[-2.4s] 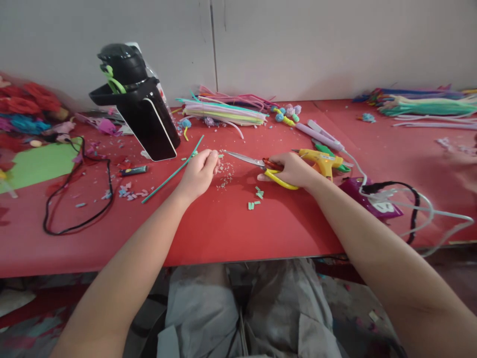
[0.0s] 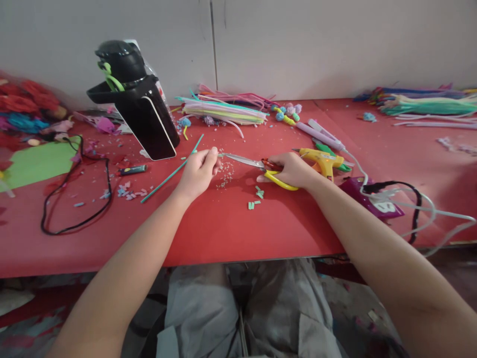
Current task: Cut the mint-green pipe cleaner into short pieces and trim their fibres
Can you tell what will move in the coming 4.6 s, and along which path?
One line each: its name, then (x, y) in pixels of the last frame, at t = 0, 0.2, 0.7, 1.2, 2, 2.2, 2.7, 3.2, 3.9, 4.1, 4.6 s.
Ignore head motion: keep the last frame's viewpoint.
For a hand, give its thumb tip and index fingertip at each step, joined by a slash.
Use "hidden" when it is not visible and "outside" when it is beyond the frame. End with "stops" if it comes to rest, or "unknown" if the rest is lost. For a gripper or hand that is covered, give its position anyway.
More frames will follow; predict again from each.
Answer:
yellow and red-handled scissors: (262, 165) (262, 165) (262, 163) (264, 156) (264, 156) (264, 155) (264, 147) (270, 140) (266, 143) (267, 142) (264, 149)
short mint-green pipe cleaner piece: (221, 154) (221, 154) (204, 167) hidden hidden hidden hidden hidden hidden hidden hidden
short mint-green pipe cleaner piece: hidden hidden hidden hidden (254, 201) (247, 187) (244, 167) (246, 164) (244, 165) (243, 164) (222, 151)
left hand: (217, 148)/(216, 168) (217, 148)/(218, 168) (201, 149)/(201, 164) (226, 169)/(227, 169) (251, 201)/(248, 203) (246, 186)/(243, 189) (244, 169)/(239, 169) (239, 170)/(236, 170) (242, 167)/(241, 171) (241, 166)/(241, 170) (219, 153)/(218, 159)
right hand: (255, 180)/(279, 172) (255, 180)/(279, 173) (255, 177)/(278, 171) (255, 169)/(281, 166) (256, 169)/(281, 165) (254, 170)/(280, 166) (246, 168)/(259, 164) (249, 164)/(263, 160) (245, 165)/(260, 161) (246, 164)/(261, 159) (251, 164)/(277, 162)

